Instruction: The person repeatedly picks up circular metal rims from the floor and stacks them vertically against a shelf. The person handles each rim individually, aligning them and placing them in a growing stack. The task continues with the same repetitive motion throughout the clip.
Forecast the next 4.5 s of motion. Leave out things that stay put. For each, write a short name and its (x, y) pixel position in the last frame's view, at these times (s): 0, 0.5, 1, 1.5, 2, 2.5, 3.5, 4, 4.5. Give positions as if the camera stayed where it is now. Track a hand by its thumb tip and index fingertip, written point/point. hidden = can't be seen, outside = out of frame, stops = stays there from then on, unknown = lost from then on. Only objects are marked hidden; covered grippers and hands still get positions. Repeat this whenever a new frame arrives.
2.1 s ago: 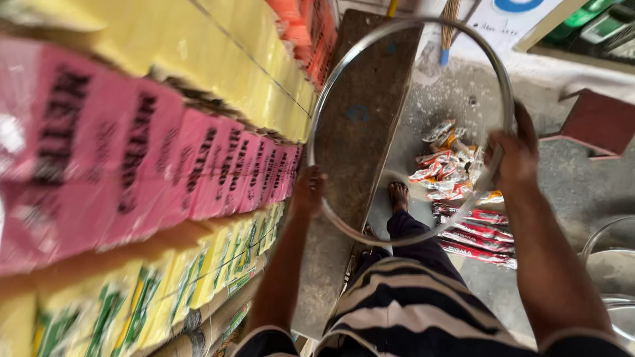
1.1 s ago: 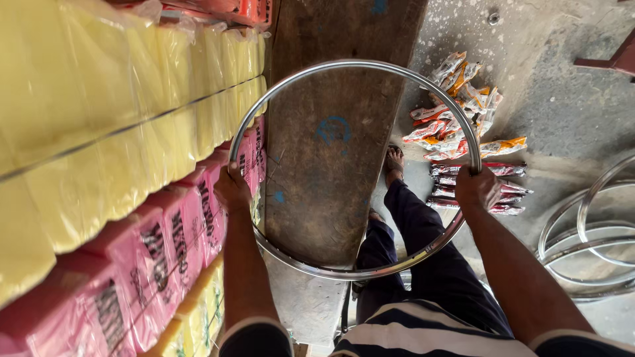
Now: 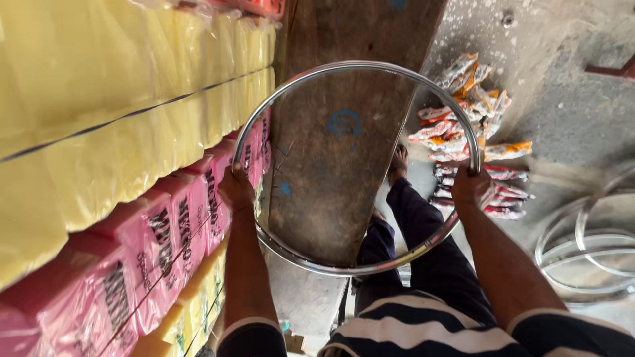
chrome bicycle wheel rim: (356, 168) (360, 166) (420, 180) (412, 260) (423, 312) (408, 281) (414, 280) (411, 317) (408, 311)
left hand: (236, 160)/(239, 167) (244, 154)/(240, 157) (369, 269)/(383, 265) outside outside outside outside outside outside
right hand: (465, 161)/(467, 169) (465, 162)/(470, 174) (605, 177)/(581, 178) (405, 268)/(398, 238) (428, 342)/(429, 306) (402, 314)/(409, 293) (399, 317)/(404, 297) (417, 350)/(414, 318) (422, 336)/(424, 305)

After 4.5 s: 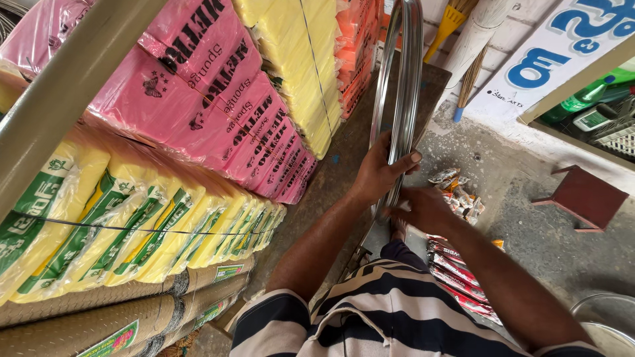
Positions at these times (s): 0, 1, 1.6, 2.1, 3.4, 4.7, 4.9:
chrome bicycle wheel rim: (397, 107) (396, 101) (398, 104) (396, 106) (397, 100) (422, 114) (438, 108)
left hand: (417, 156)/(408, 142) (413, 155)/(405, 138) (417, 158)/(406, 136) (413, 162)/(404, 140) (413, 159)/(404, 137) (427, 195)/(420, 193) (383, 171)/(387, 162)
right hand: (392, 212)/(396, 205) (388, 195)/(393, 199) (386, 206)/(395, 199) (389, 201)/(394, 198) (378, 211)/(387, 208) (420, 100)/(455, 58) (471, 108)/(503, 73)

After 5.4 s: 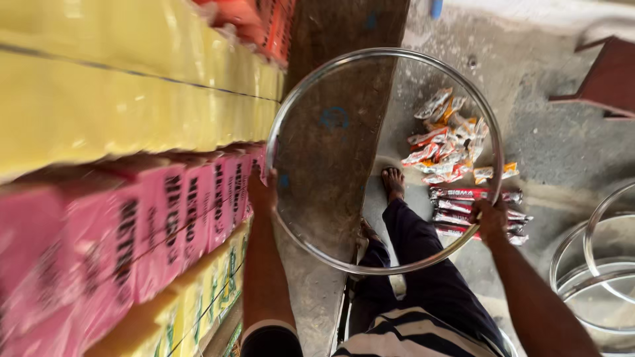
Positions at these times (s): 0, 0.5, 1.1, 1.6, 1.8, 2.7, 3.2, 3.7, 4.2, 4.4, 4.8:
chrome bicycle wheel rim: (384, 161) (355, 151) (354, 152) (352, 154) (351, 156) (396, 143) (367, 172) (348, 222) (331, 227) (309, 184) (469, 236)
left hand: (273, 169)/(256, 161) (249, 153)/(249, 161) (249, 159)/(248, 166) (244, 162)/(242, 168) (243, 165)/(243, 173) (349, 212)/(353, 208) (395, 332)/(392, 324) (394, 321)/(392, 291) (362, 291)/(361, 278) (307, 273)/(310, 266) (422, 307)/(407, 309)
right hand: (476, 200)/(487, 179) (453, 158)/(462, 169) (452, 160)/(454, 167) (446, 150)/(454, 157) (447, 151)/(451, 156) (513, 135)/(510, 138) (367, 256)/(356, 228) (385, 305)/(382, 281) (377, 324)/(366, 288) (416, 332)/(419, 301) outside

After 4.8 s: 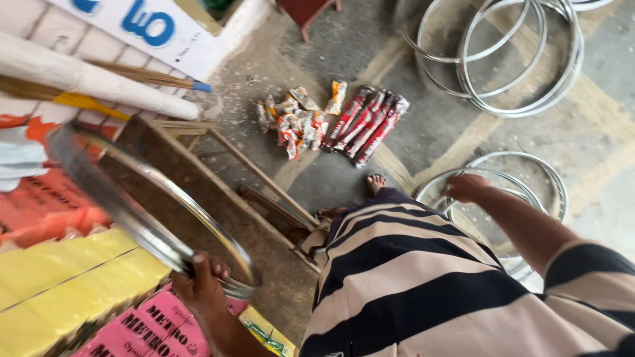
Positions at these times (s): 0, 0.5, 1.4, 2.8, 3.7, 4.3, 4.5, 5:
chrome bicycle wheel rim: (157, 210) (415, 41) outside outside stops
chrome bicycle wheel rim: (481, 223) (481, 223) (481, 223) (574, 145) outside outside outside (300, 64)
left hand: (199, 253)/(205, 261) (374, 120)/(370, 124) (492, 20)/(484, 13) (522, 115)/(521, 108) outside outside (366, 16)/(352, 16) (312, 80)/(297, 87)
right hand: (443, 194)/(448, 185) (489, 176)/(494, 178) (465, 127)/(471, 129) (471, 120)/(484, 125) (537, 105)/(541, 108) (490, 110)/(498, 112) (470, 131)/(470, 133) (471, 183)/(470, 186)

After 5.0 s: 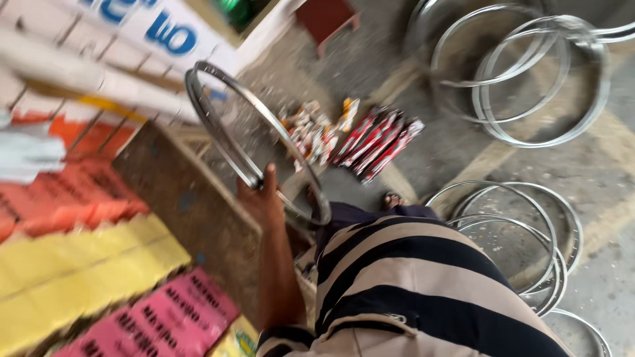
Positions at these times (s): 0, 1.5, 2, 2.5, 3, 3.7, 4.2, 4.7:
chrome bicycle wheel rim: (258, 145) (336, 183) (482, 205) (533, 248) (508, 254) (517, 245) (518, 253) (501, 211)
left hand: (270, 166)/(257, 168) (351, 154)/(347, 149) (352, 288)/(361, 288) (381, 314)/(376, 309) (375, 334)/(371, 328) (374, 330)/(376, 322) (363, 325)/(383, 326) (412, 312)/(414, 310)
right hand: (474, 268)/(474, 267) (399, 229)/(403, 199) (488, 203)/(497, 202) (523, 246)/(537, 248) (514, 256)/(519, 241) (513, 251)/(520, 246) (526, 260)/(532, 258) (538, 216)/(541, 211)

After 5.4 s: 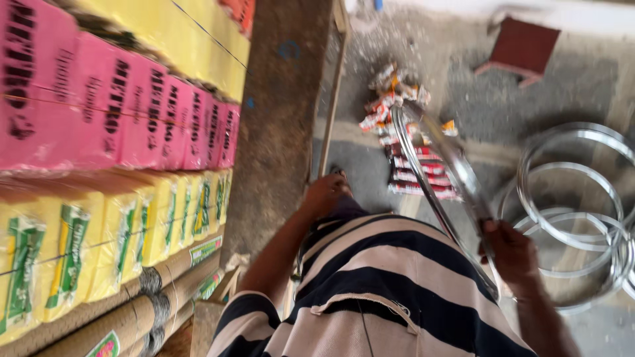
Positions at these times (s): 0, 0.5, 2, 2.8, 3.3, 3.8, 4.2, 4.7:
chrome bicycle wheel rim: (449, 198) (346, 10) outside outside outside outside outside outside
left hand: (343, 189)/(343, 187) (357, 153)/(358, 141) (286, 52)/(288, 46) (285, 54)/(280, 37) (283, 53)/(284, 44) (294, 81)/(305, 84) (309, 79)/(310, 79) (300, 56)/(303, 60)
right hand: (489, 223)/(480, 229) (407, 63)/(416, 65) (315, 135)/(334, 136) (314, 150)/(322, 137) (308, 141)/(326, 137) (348, 126)/(343, 105) (372, 128)/(374, 115) (379, 110)/(379, 98)

